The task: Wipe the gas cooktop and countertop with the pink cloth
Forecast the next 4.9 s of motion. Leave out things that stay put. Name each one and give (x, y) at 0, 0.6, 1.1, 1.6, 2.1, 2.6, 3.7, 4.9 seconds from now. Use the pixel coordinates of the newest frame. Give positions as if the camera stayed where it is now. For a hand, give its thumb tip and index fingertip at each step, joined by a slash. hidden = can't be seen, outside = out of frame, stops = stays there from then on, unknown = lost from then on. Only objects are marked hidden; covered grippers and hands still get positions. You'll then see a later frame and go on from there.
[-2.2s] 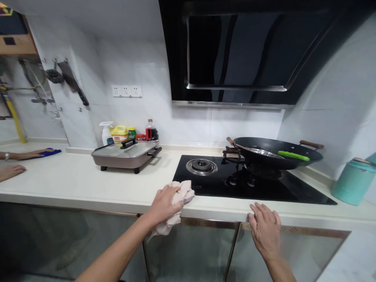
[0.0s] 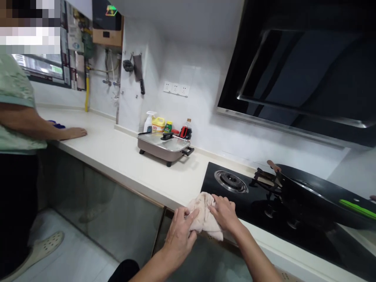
pink cloth with purple stripe: (205, 215) (223, 232) (218, 250) (213, 203) (213, 208) (222, 205) (228, 210) (231, 213)
left hand: (189, 231)/(200, 211) (188, 246)/(193, 240) (185, 235)/(181, 230) (193, 176)/(185, 168) (189, 190)/(188, 183) (223, 171)/(221, 169) (217, 210)/(216, 202) (181, 182)/(178, 185)
right hand: (211, 206)/(211, 200) (238, 211)/(235, 208) (260, 238)/(261, 240) (245, 201)/(243, 193) (249, 218)/(241, 216) (272, 221)/(267, 225) (237, 213)/(230, 210) (223, 200)/(224, 192)

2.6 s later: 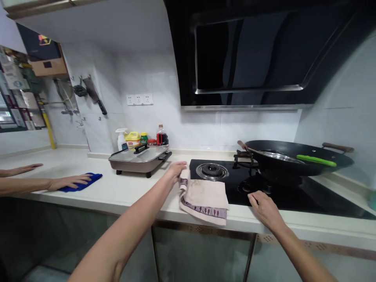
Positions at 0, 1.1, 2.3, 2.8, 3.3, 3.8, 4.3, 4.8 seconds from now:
pink cloth with purple stripe: (203, 198) (208, 201) (215, 201) (218, 202) (200, 211) (278, 211) (316, 218) (223, 213)
left hand: (196, 166)/(196, 165) (198, 204)/(197, 197) (162, 190)/(161, 193) (165, 188)/(162, 192) (164, 189)/(161, 192) (163, 190)/(161, 192) stops
right hand: (248, 196)/(247, 201) (214, 201)/(210, 200) (205, 192)/(206, 185) (203, 196)/(212, 185) (189, 216)/(187, 208) (270, 201)/(271, 196) (314, 208)/(327, 214) (220, 204)/(224, 205)

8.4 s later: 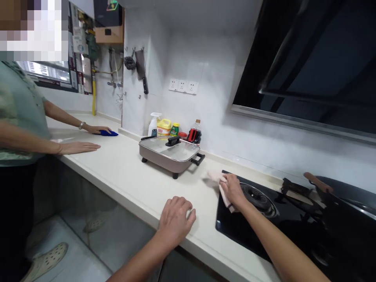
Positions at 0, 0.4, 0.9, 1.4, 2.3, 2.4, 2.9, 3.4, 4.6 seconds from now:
pink cloth with purple stripe: (222, 189) (224, 182) (207, 185) (196, 215) (197, 214) (181, 203) (133, 193) (137, 202) hidden
left hand: (190, 209)/(191, 212) (193, 211)/(195, 211) (190, 209)/(193, 206) (190, 203)/(191, 194) (211, 215)/(206, 200) (194, 204)/(189, 192) (141, 184)/(134, 179) (144, 197)/(119, 195) unknown
right hand: (221, 185)/(219, 181) (216, 177)/(219, 175) (189, 180)/(192, 174) unknown

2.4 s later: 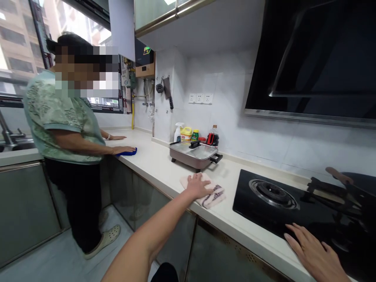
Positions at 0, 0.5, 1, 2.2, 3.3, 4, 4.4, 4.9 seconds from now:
pink cloth with purple stripe: (204, 191) (169, 182) (172, 188) hidden (257, 232) (265, 230) (267, 245) (267, 246)
left hand: (214, 191)/(210, 183) (174, 175)/(168, 172) (176, 184)/(160, 182) unknown
right hand: (288, 242)/(283, 230) (290, 242)/(282, 227) (284, 240)/(281, 227) (286, 235)/(283, 225) (291, 233)/(282, 225) (284, 244)/(280, 222) (250, 253)/(253, 227) (259, 258)/(249, 228)

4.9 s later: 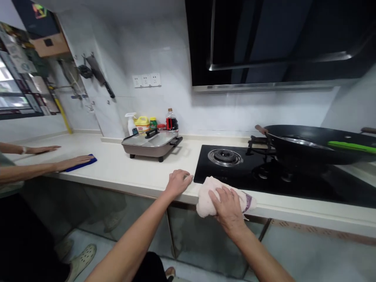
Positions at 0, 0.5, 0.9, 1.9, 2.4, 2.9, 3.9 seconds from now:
pink cloth with purple stripe: (222, 200) (278, 204) (248, 198) (242, 166) (253, 165) (263, 163) (265, 160)
right hand: (218, 211)/(208, 193) (277, 215)/(271, 195) (239, 192)/(241, 184) (241, 167)/(236, 165) unknown

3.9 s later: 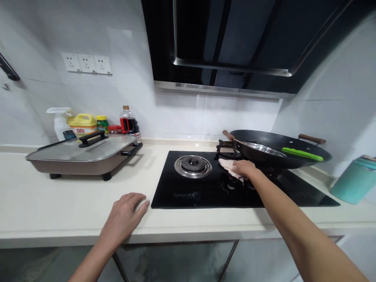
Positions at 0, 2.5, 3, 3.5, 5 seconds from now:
pink cloth with purple stripe: (232, 168) hidden (204, 157) (179, 157) (191, 201)

